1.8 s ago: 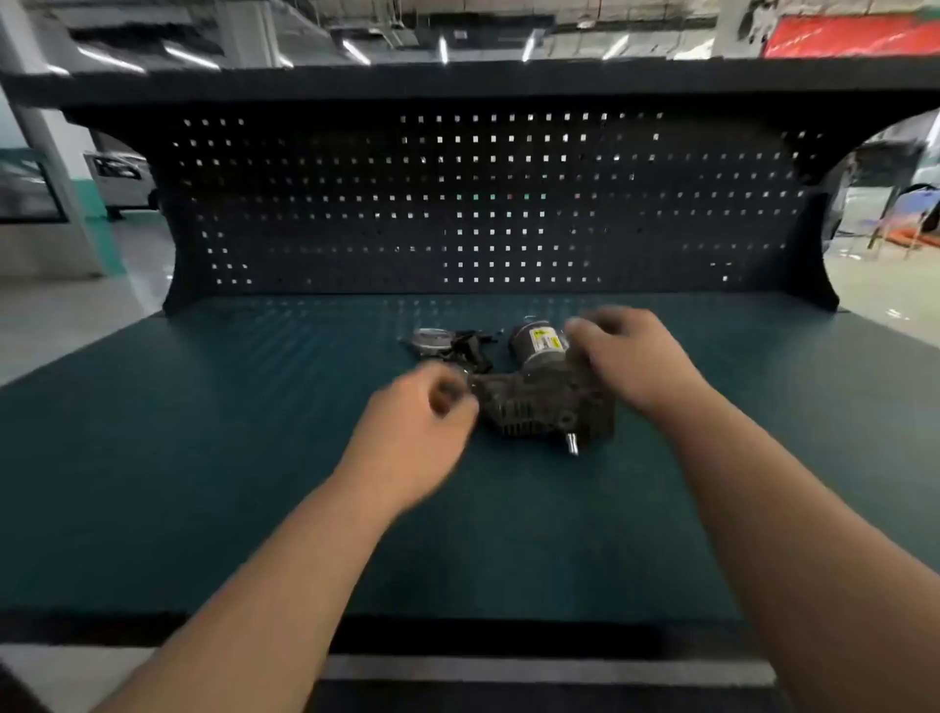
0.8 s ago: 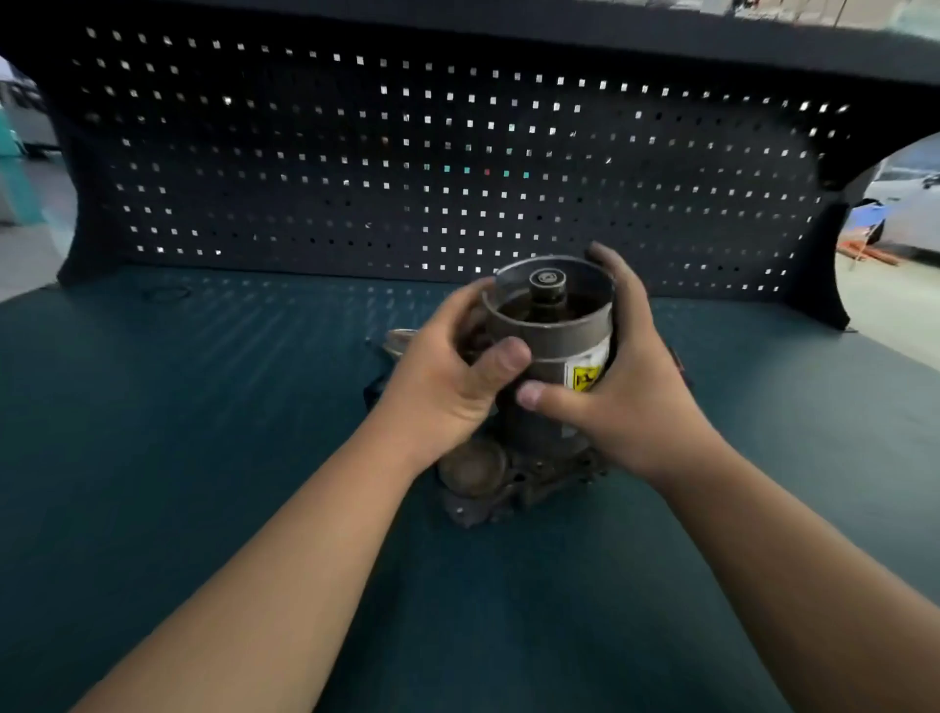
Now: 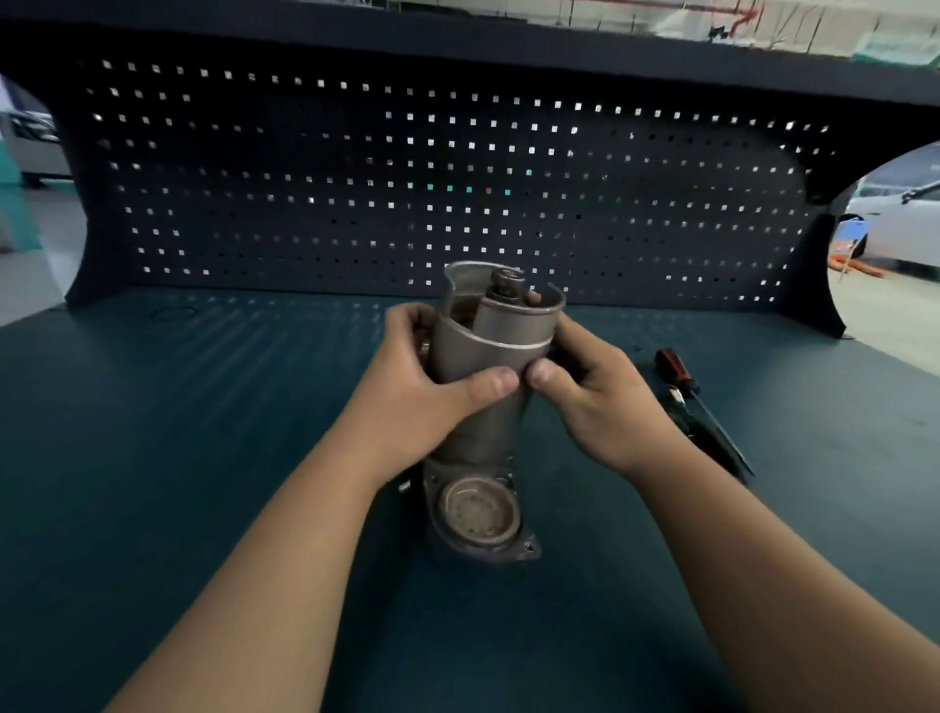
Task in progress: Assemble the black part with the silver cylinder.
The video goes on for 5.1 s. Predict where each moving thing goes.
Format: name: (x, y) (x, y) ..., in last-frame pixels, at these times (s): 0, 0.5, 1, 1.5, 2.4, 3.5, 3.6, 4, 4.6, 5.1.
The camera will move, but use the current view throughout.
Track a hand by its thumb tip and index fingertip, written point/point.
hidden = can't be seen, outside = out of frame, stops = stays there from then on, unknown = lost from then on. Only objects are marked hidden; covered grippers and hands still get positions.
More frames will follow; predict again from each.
silver cylinder motor with cast metal base: (485, 404) (394, 386) (379, 376) (377, 367) (373, 348) (376, 352) (374, 350) (383, 357) (404, 363) (470, 372)
black plastic housing with worn label: (439, 382) (450, 367) (466, 385) (522, 413) (501, 401) (512, 405) (504, 407) (532, 427) (519, 353) (581, 330)
metal coil spring: (536, 338) (536, 338) (536, 338) (536, 338) (456, 311) (527, 451) stops
left hand: (517, 386)/(459, 319) (442, 359)/(370, 288) (423, 366)/(335, 287) (415, 360)/(339, 285) (410, 324)/(330, 275) (410, 320)/(331, 274) (410, 322)/(330, 274) (419, 331)/(345, 277) (445, 338)/(358, 280) (513, 366)/(442, 292)
right hand: (510, 355)/(504, 314) (441, 381)/(434, 330) (508, 381)/(509, 354) (533, 373)/(534, 380) (454, 304)/(443, 281) (507, 360)/(539, 388) (470, 375)/(521, 382) (524, 405)/(537, 386) (517, 338)/(529, 337) (616, 305)/(554, 308)

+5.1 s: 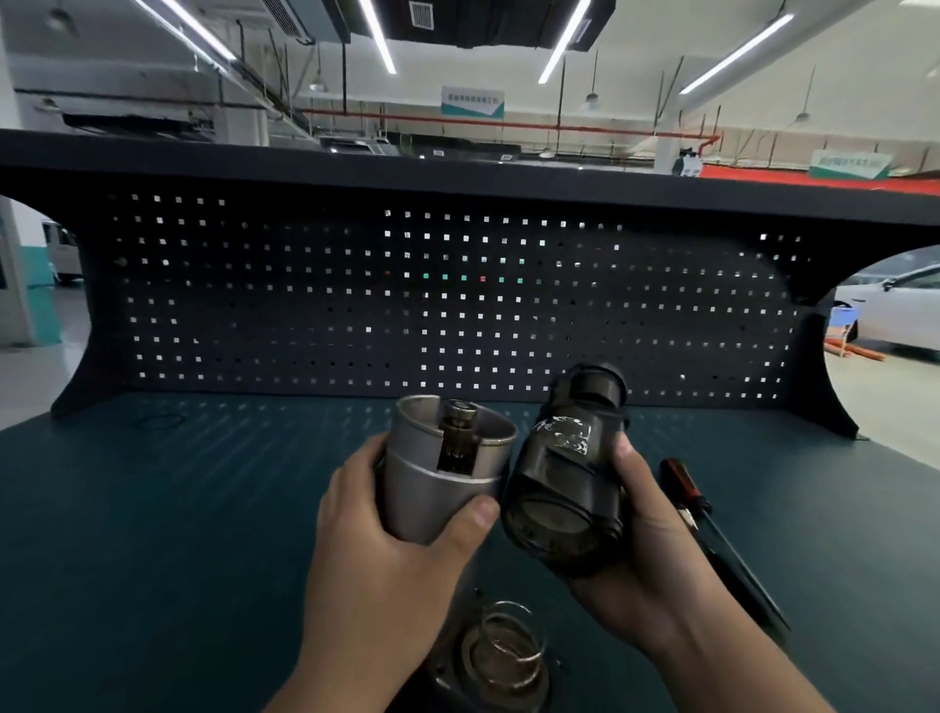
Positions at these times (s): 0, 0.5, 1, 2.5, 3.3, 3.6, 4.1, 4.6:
silver cylinder motor with cast metal base: (444, 529) (432, 546) (428, 543) (423, 540) (430, 546) (430, 552) (432, 547) (426, 543)
black plastic housing with worn label: (570, 470) (580, 472) (604, 476) (532, 547) (635, 484) (663, 502) (643, 467) (626, 483)
left hand: (491, 525)/(415, 434) (479, 525)/(393, 444) (488, 530)/(386, 444) (435, 509)/(383, 446) (441, 506)/(385, 449) (439, 509)/(384, 451) (441, 511)/(383, 448) (433, 500)/(382, 454)
right hand: (606, 443)/(540, 445) (621, 430)/(559, 439) (584, 439)/(557, 451) (517, 579)/(508, 490) (665, 462)/(633, 441) (698, 419)/(635, 436) (623, 460)/(625, 443) (587, 523)/(616, 435)

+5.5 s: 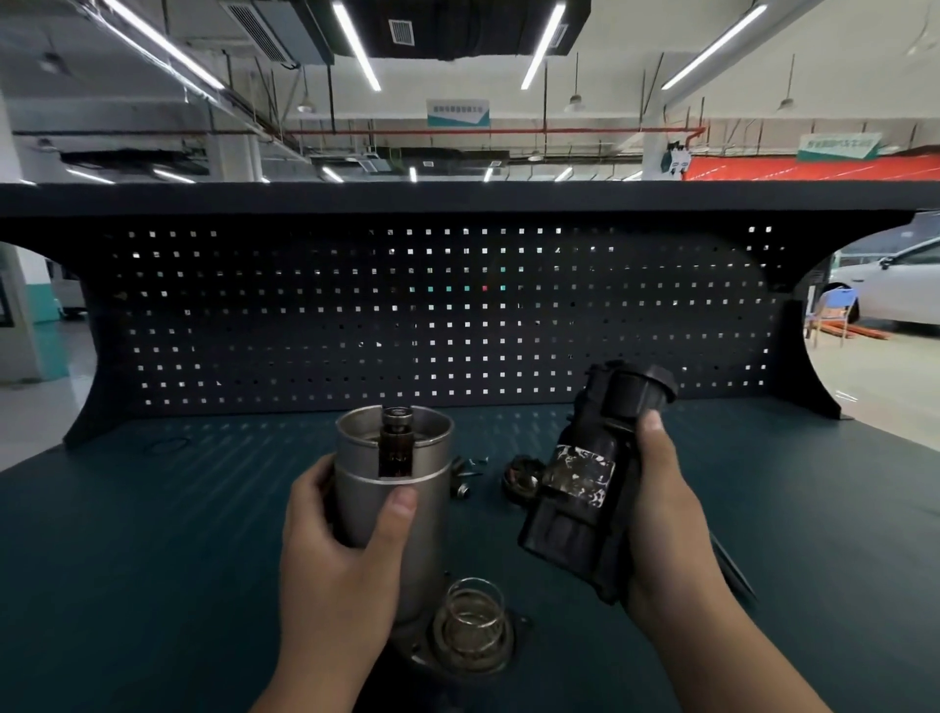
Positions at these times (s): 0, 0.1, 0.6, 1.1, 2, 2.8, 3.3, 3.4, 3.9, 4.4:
silver cylinder motor with cast metal base: (401, 537) (401, 537) (399, 545) (399, 549) (392, 543) (396, 551) (398, 547) (405, 550) stops
black plastic housing with worn label: (598, 478) (597, 476) (522, 491) (495, 513) (472, 564) (474, 564) (483, 557) (521, 512) (599, 483) (575, 478)
left hand: (403, 503)/(354, 452) (403, 501)/(359, 455) (399, 498)/(360, 455) (396, 496)/(361, 452) (383, 493)/(373, 456) (384, 494)/(370, 457) (385, 497)/(375, 457) stops
right hand: (639, 410)/(579, 423) (641, 412)/(583, 429) (545, 450)/(526, 437) (493, 519)/(510, 456) (477, 605)/(492, 499) (466, 624)/(472, 482) (464, 597)/(477, 468) (512, 531)/(495, 448) (625, 437)/(589, 439) (575, 459)/(560, 446)

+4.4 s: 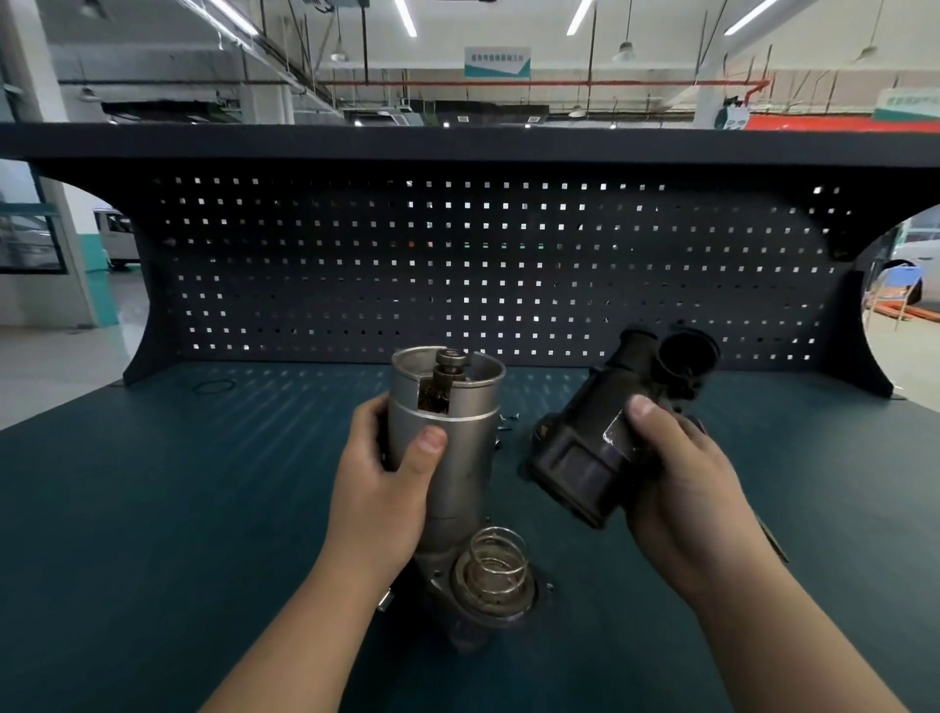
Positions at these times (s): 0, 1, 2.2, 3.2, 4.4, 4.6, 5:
silver cylinder motor with cast metal base: (448, 485) (447, 482) (419, 476) (457, 456) (471, 448) (466, 444) (497, 442)
black plastic housing with worn label: (617, 426) (598, 438) (451, 495) (367, 436) (395, 472) (389, 469) (419, 451)
left hand: (440, 431)/(421, 397) (438, 433)/(419, 400) (399, 491)/(395, 436) (394, 466)/(375, 396) (447, 534)/(409, 439) (450, 538)/(421, 454) (474, 524)/(451, 441)
right hand: (620, 405)/(601, 397) (588, 425)/(559, 411) (410, 573)/(461, 449) (435, 383)/(458, 377) (450, 402)/(488, 370) (449, 395)/(486, 370) (493, 388)/(496, 382)

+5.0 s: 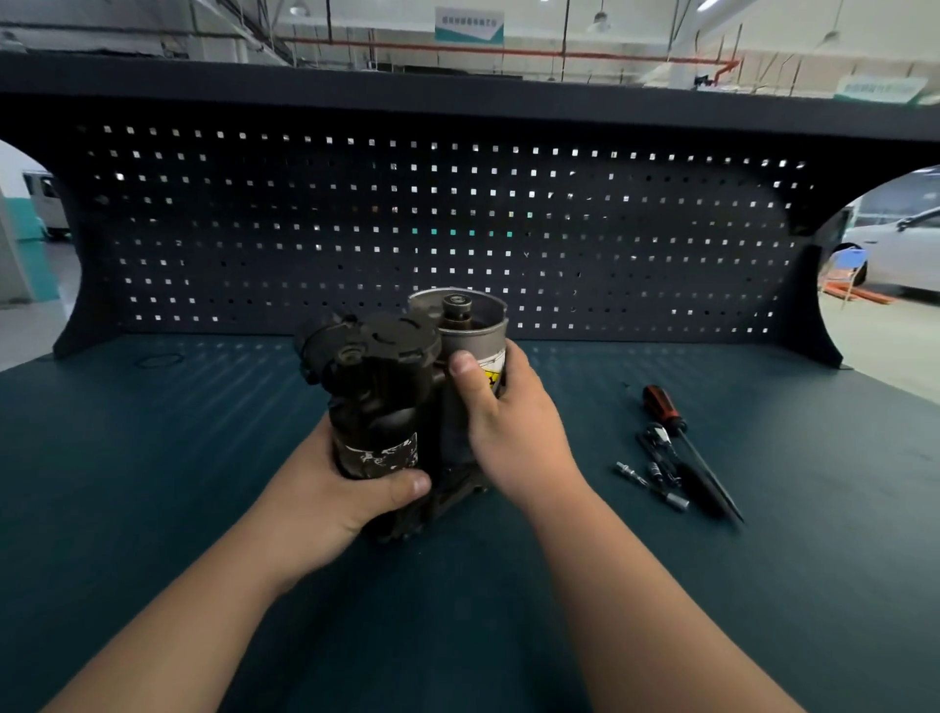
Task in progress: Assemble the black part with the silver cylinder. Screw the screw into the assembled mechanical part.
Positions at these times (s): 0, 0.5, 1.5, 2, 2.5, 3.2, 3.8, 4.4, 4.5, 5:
silver cylinder motor with cast metal base: (458, 409) (457, 400) (369, 371) (376, 377) (401, 369) (443, 444) (388, 416) (380, 412) (369, 404) (292, 421)
black plastic housing with worn label: (374, 419) (385, 405) (307, 379) (304, 387) (335, 396) (336, 400) (292, 408) (300, 424) (282, 427) (188, 433)
small black valve connector: hidden hidden hidden (509, 397) (524, 412) stops
left hand: (432, 493)/(411, 409) (452, 462)/(415, 385) (351, 434)/(337, 371) (357, 439)/(337, 382) (374, 456)/(357, 393) (367, 458)/(345, 385) (352, 447)/(353, 428) (369, 484)/(362, 423) (353, 472)/(349, 434) (247, 479)/(262, 442)
right hand: (454, 351)/(458, 347) (452, 338)/(450, 349) (424, 398)/(429, 379) (502, 402)/(526, 410) (469, 405)/(462, 400) (461, 403)/(449, 406) (422, 260)/(384, 282) (363, 238)/(363, 289) (341, 242)/(344, 276) (217, 315)/(304, 247)

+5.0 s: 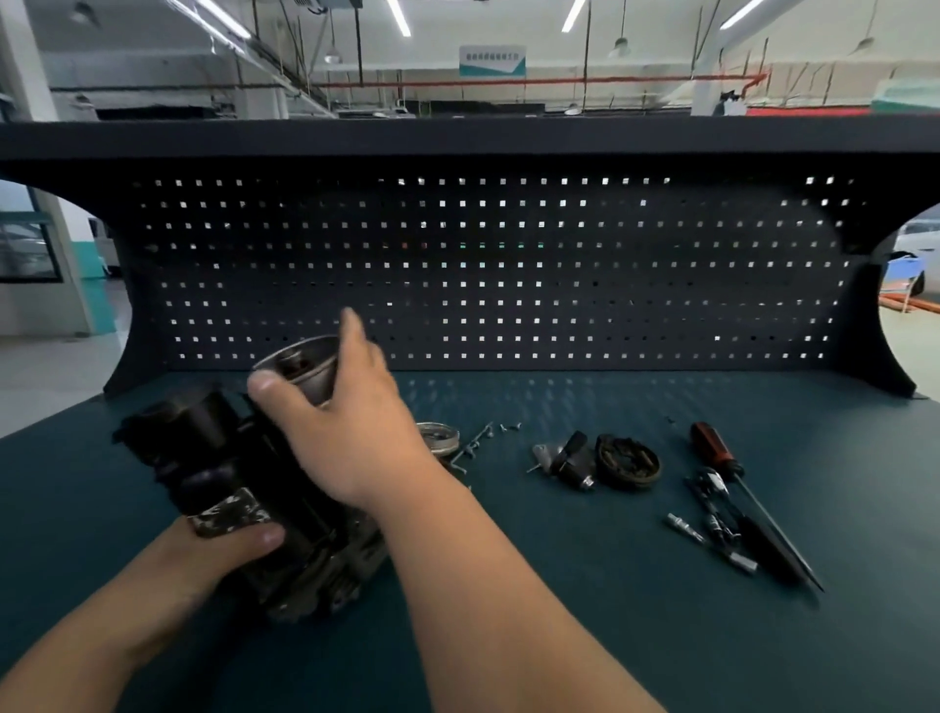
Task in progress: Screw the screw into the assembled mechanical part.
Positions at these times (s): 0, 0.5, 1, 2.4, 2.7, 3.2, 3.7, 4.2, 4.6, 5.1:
silver cylinder motor with cast metal base: (323, 482) (337, 457) (336, 451) (349, 444) (350, 443) (348, 442) (353, 446) (507, 468) (483, 465) (489, 455)
black plastic housing with worn label: (220, 492) (231, 484) (244, 473) (266, 466) (262, 467) (260, 469) (258, 470) (408, 457) (395, 470) (403, 462)
silver screw: hidden hidden hidden outside (287, 653) (460, 473) hidden hidden hidden hidden
left hand: (278, 540)/(294, 498) (299, 545)/(298, 494) (296, 519)/(311, 472) (313, 509)/(321, 465) (313, 509)/(320, 470) (311, 510)/(320, 467) (313, 522)/(325, 467) (456, 527)/(433, 446) (440, 532)/(432, 454) (445, 535)/(440, 470)
right hand: (250, 377)/(337, 299) (460, 408)/(451, 402) (493, 439)/(490, 465) outside (292, 650)/(303, 662) (460, 448)/(445, 445) (297, 429)/(341, 381) (479, 413)/(516, 398) (446, 402)/(497, 390) (463, 391)/(492, 388)

